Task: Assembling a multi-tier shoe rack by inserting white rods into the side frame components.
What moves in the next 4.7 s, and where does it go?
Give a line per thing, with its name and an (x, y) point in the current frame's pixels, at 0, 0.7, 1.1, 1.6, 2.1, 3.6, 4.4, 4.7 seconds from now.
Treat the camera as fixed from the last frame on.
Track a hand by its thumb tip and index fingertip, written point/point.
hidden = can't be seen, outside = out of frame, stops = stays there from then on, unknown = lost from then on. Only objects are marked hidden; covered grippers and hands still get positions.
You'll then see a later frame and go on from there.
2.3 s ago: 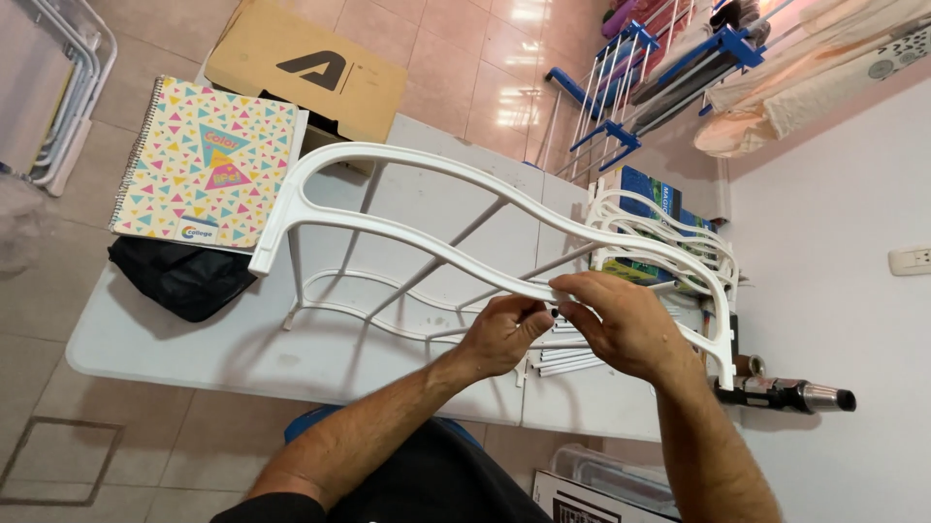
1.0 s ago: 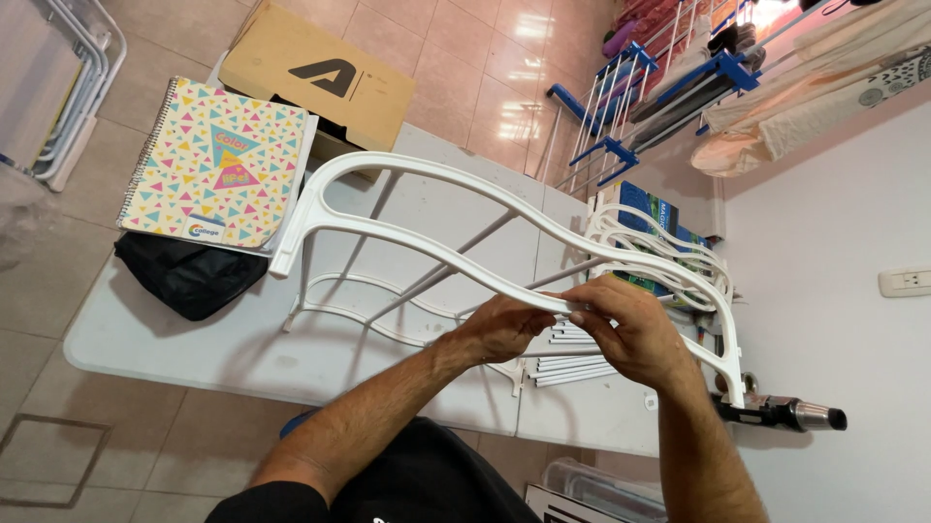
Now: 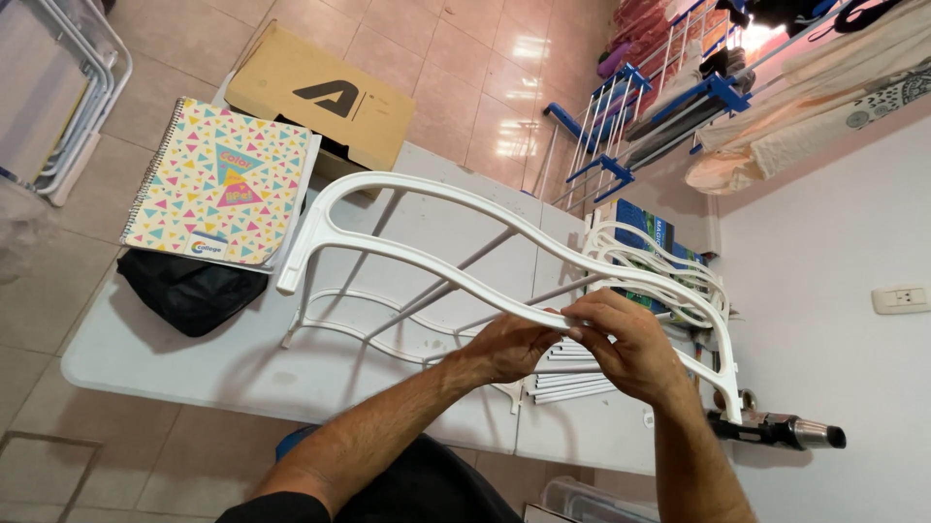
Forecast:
left hand: (570, 331)/(558, 337) (575, 331)/(559, 339) (586, 329)/(567, 333) (583, 328)/(566, 333) (487, 339)/(471, 328) (448, 281)/(483, 284) (450, 284)/(494, 274) (450, 285)/(489, 273)
right hand: (569, 325)/(561, 317) (568, 325)/(560, 318) (569, 325)/(561, 319) (567, 326)/(564, 324) (563, 328)/(557, 321) (563, 335)/(553, 331) (562, 343)/(558, 330) (564, 344)/(559, 330)

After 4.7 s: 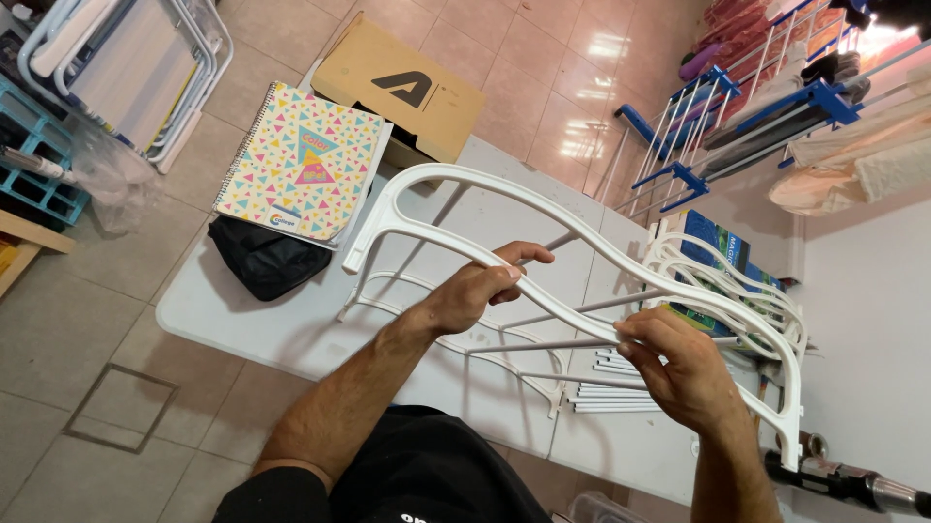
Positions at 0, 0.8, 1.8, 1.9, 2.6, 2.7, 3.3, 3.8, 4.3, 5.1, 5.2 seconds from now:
white shoe rack with wavy side frames and rods: (537, 292) (538, 291) (539, 292) (539, 294) (533, 294) (532, 289) (529, 301) (527, 305) (525, 302) (517, 303) (518, 305)
left hand: (513, 272)/(553, 265) (514, 272)/(555, 261) (511, 273)/(543, 246) (511, 272)/(543, 252) (512, 371)/(509, 340) (562, 405)/(589, 394) (751, 336)/(755, 334) (761, 332)/(759, 338) (757, 328)/(753, 336) (747, 329)/(745, 337) (747, 329)/(746, 336)
right hand: (623, 346)/(619, 331) (623, 344)/(619, 329) (618, 343)/(616, 327) (618, 342)/(616, 327) (803, 328)/(804, 311) (802, 326)/(804, 303) (746, 343)/(756, 300) (753, 336)/(762, 303) (762, 331)/(760, 309) (754, 328)/(758, 314) (752, 328)/(757, 314)

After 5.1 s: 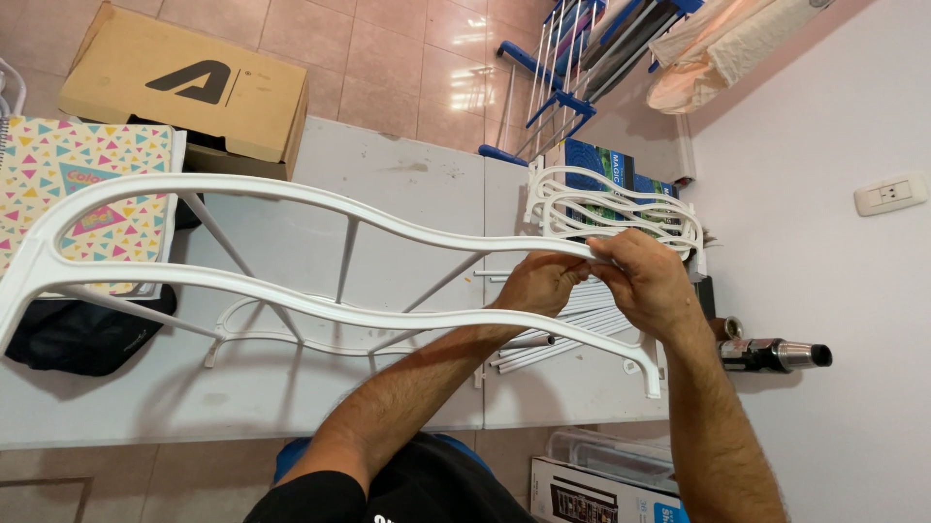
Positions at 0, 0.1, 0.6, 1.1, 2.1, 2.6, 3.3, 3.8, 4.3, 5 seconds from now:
white shoe rack with wavy side frames and rods: (343, 309) (345, 311) (345, 310) (345, 311) (346, 309) (345, 306) (341, 308) (347, 313) (367, 293) (331, 318)
left hand: (587, 266)/(591, 273) (587, 266)/(592, 272) (593, 265)/(595, 268) (583, 266)/(589, 267) (557, 334)/(577, 323) (554, 325)/(576, 323) (551, 329)/(561, 336) (556, 327)/(564, 345) (497, 396)/(498, 354) (288, 289)/(301, 296)
right hand: (591, 265)/(590, 249) (590, 264)/(590, 249) (591, 263)/(590, 249) (593, 262)/(588, 250) (594, 262)/(587, 247) (563, 323)/(564, 321) (551, 323)/(557, 329) (587, 310)/(587, 300) (556, 237)/(550, 217) (282, 319)/(246, 240)

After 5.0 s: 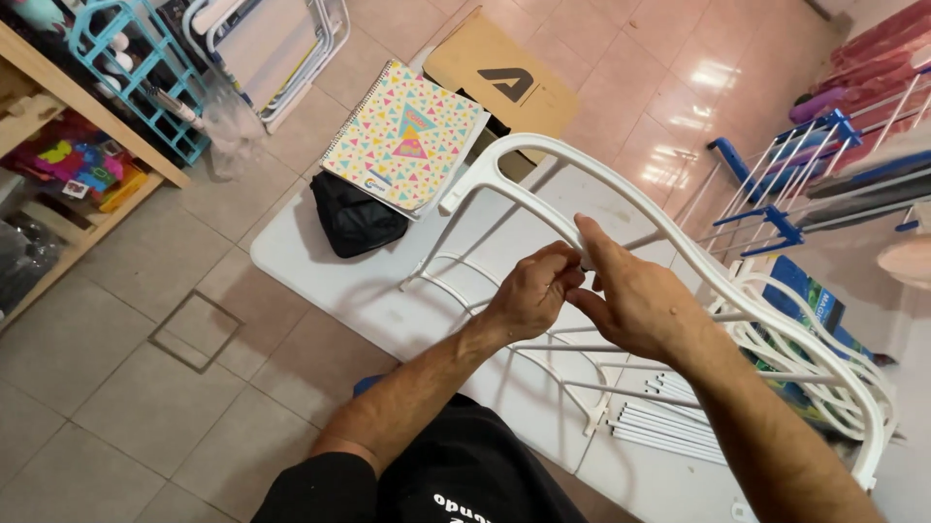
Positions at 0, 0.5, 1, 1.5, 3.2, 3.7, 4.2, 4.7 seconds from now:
white shoe rack with wavy side frames and rods: (604, 312) (600, 297) (599, 290) (599, 289) (666, 319) (641, 323) (635, 329) (735, 361)
left hand: (575, 273)/(578, 283) (575, 269)/(578, 284) (575, 265)/(580, 278) (580, 262)/(571, 278) (463, 197)/(489, 198) (484, 195)/(490, 207) (516, 170)/(549, 135) (499, 194)/(519, 165)

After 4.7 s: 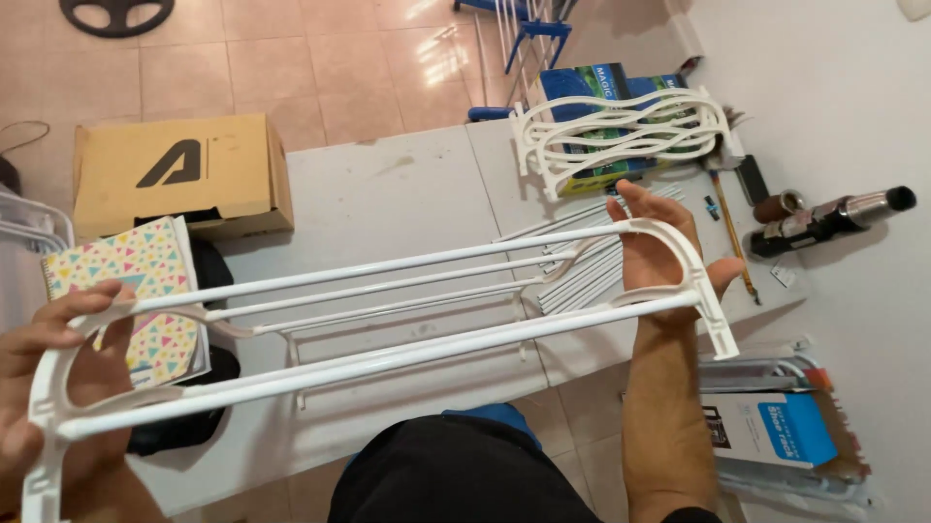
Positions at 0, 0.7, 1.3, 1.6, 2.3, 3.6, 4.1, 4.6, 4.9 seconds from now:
white shoe rack with wavy side frames and rods: (415, 327) (424, 338) (384, 319) (379, 309) (375, 321) (401, 375) (396, 347) (390, 347) (389, 311)
left hand: (34, 430)/(78, 347) (59, 391)/(120, 316) (48, 331)/(90, 256) (18, 263)/(92, 200) outside/(112, 219) (39, 389)/(133, 321) (73, 351)/(115, 334) (56, 418)/(155, 393) (123, 303)/(192, 309)
right hand: (740, 270)/(651, 201) (746, 269)/(648, 230) (638, 227)/(622, 173) (660, 179)/(587, 126) (671, 161)/(577, 178) (671, 242)/(591, 210) (648, 218)/(593, 219) (616, 199)/(565, 199) (629, 211)/(579, 199)

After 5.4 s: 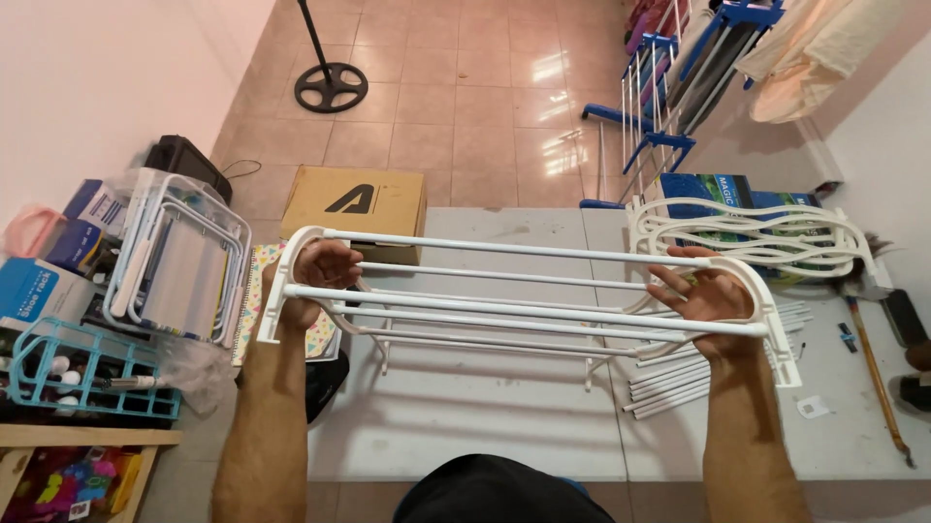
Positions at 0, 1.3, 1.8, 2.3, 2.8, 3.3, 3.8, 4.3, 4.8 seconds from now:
white shoe rack with wavy side frames and rods: (502, 312) (507, 336) (499, 336) (508, 334) (501, 316) (499, 348) (517, 308) (538, 286) (524, 255)
left hand: (318, 246)/(346, 250) (352, 317)/(376, 300) (346, 324)/(374, 319) (360, 321)/(375, 308) (330, 285)/(354, 315) (349, 316)/(359, 349) (329, 334)/(357, 360) (313, 331)/(363, 335) (246, 328)/(311, 285)
right hand: (716, 275)/(683, 252) (711, 309)/(651, 316) (690, 327)/(663, 340) (670, 335)/(650, 310) (673, 297)/(665, 310) (626, 389)/(610, 406) (696, 361)/(669, 390) (739, 350)/(686, 355) (824, 338)/(737, 294)

